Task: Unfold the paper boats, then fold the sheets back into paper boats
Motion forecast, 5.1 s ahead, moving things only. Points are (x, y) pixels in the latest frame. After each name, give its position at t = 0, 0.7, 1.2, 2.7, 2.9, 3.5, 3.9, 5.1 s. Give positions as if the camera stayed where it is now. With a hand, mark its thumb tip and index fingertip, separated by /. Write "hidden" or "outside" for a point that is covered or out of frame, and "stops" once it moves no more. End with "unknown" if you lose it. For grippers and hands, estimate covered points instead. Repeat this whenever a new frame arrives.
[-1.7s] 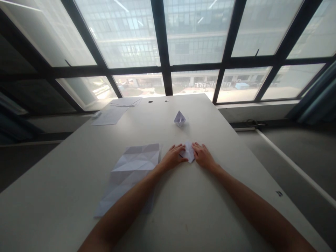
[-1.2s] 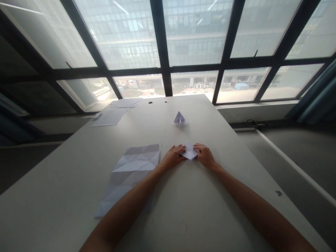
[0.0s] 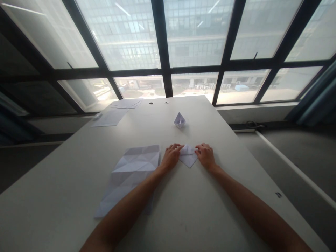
white folded paper boat: (188, 155) (190, 155) (190, 158) (189, 153) (184, 162) (184, 165) (183, 165) (190, 146)
left hand: (180, 152)/(184, 147) (188, 159)/(185, 147) (187, 159)/(190, 151) (188, 155)/(188, 146) (184, 148)/(184, 147) (184, 151)/(186, 151) (185, 150)/(186, 152) (189, 153)/(184, 139)
right hand: (197, 150)/(195, 148) (193, 153)/(194, 145) (192, 155)/(186, 150) (192, 152)/(195, 155) (190, 155)/(194, 159) (191, 157)/(193, 161) (188, 156)/(193, 161) (191, 150)/(191, 149)

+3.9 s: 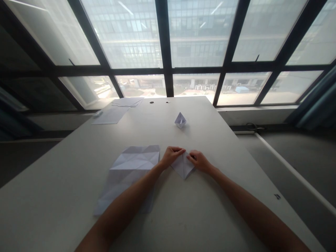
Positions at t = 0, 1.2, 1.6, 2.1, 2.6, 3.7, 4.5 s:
white folded paper boat: (183, 165) (190, 146) (187, 149) (188, 150) (189, 150) (188, 163) (186, 147)
left hand: (185, 150)/(186, 152) (189, 153)/(185, 139) (183, 146)/(179, 138) (184, 148)/(182, 139) (192, 156)/(193, 158) (193, 159)/(185, 166) (190, 153)/(188, 157)
right hand: (188, 156)/(193, 161) (191, 150)/(191, 149) (190, 150)/(191, 144) (191, 151)/(189, 153) (190, 150)/(193, 146) (193, 149)/(195, 156) (191, 149)/(194, 159)

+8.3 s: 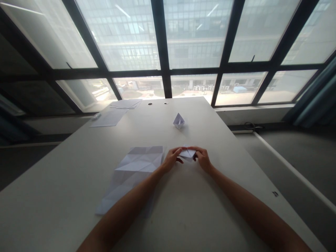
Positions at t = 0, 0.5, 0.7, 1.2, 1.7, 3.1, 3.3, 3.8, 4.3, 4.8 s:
white folded paper boat: (187, 154) (185, 154) (185, 153) (182, 154) (185, 151) (187, 161) (186, 161) (186, 162) (186, 150) (187, 147)
left hand: (183, 150)/(187, 149) (189, 155)/(188, 156) (187, 153)/(187, 153) (186, 153)/(185, 155) (176, 143)/(180, 144) (189, 154)/(185, 160) (188, 152)/(185, 157) (186, 152)/(184, 158) (175, 143)/(176, 145) (173, 142)/(172, 145)
right hand: (196, 153)/(188, 149) (189, 153)/(188, 145) (188, 152)/(188, 147) (185, 159)/(188, 165) (188, 155)/(189, 161) (188, 152)/(192, 158) (187, 153)/(193, 159) (189, 153)/(193, 159) (196, 144)/(197, 152) (201, 142)/(200, 145)

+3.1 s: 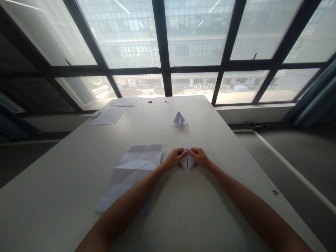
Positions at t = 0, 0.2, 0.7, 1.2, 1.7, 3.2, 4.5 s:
white folded paper boat: (187, 160) (186, 160) (186, 161) (186, 148) (187, 145) (184, 153) (180, 147)
left hand: (189, 152)/(185, 158) (188, 151)/(184, 155) (186, 151)/(184, 156) (175, 142)/(176, 144) (173, 140)/(172, 143) (187, 152)/(187, 149) (182, 147)/(183, 146)
right hand: (188, 151)/(192, 157) (187, 151)/(193, 157) (189, 151)/(193, 158) (196, 143)/(197, 150) (201, 141)/(200, 143) (187, 155)/(194, 160) (185, 156)/(187, 162)

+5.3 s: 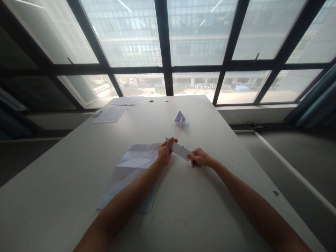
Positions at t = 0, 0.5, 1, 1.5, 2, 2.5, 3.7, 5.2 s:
white folded paper boat: (180, 150) (181, 145) (183, 147) (185, 152) (186, 150) (187, 154) (189, 153) (188, 150)
left hand: (172, 139)/(173, 139) (180, 144)/(181, 144) (186, 149)/(186, 150) (184, 147)/(184, 144) unknown
right hand: (187, 157)/(192, 163) (187, 155)/(190, 161) (186, 157)/(190, 161) (188, 151)/(190, 159) (189, 153)/(192, 158) (190, 151)/(191, 154) (194, 150)/(194, 146) (189, 148)/(191, 151)

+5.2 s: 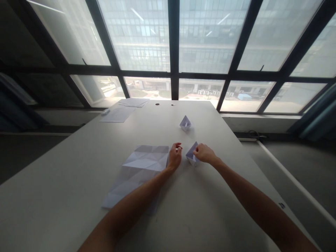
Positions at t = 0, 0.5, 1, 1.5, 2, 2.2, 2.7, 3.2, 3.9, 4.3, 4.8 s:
white folded paper boat: (193, 154) (200, 129) (199, 124) stops
creased white paper sheet: (140, 174) (140, 174) (140, 174) (140, 174) (140, 174) (140, 174) (141, 179) (141, 178) (184, 169) (196, 170) (198, 168)
left hand: (180, 147)/(181, 144) (180, 148)/(182, 145) (180, 150)/(182, 146) (181, 149)/(183, 147) (172, 150)/(175, 149) (163, 158)/(165, 153) (162, 164)/(160, 159) (153, 158)/(154, 154) (159, 162)/(159, 153) (163, 160)/(162, 150) (192, 167)/(191, 155)
right hand: (194, 153)/(196, 156) (201, 129)/(203, 130) (200, 124)/(201, 124) (209, 119)/(209, 124) (200, 146)/(201, 151) (188, 156)/(187, 161) (168, 161)/(164, 161) (157, 160)/(154, 160) (194, 151)/(193, 150) (206, 154)/(204, 151) (203, 158)/(202, 150)

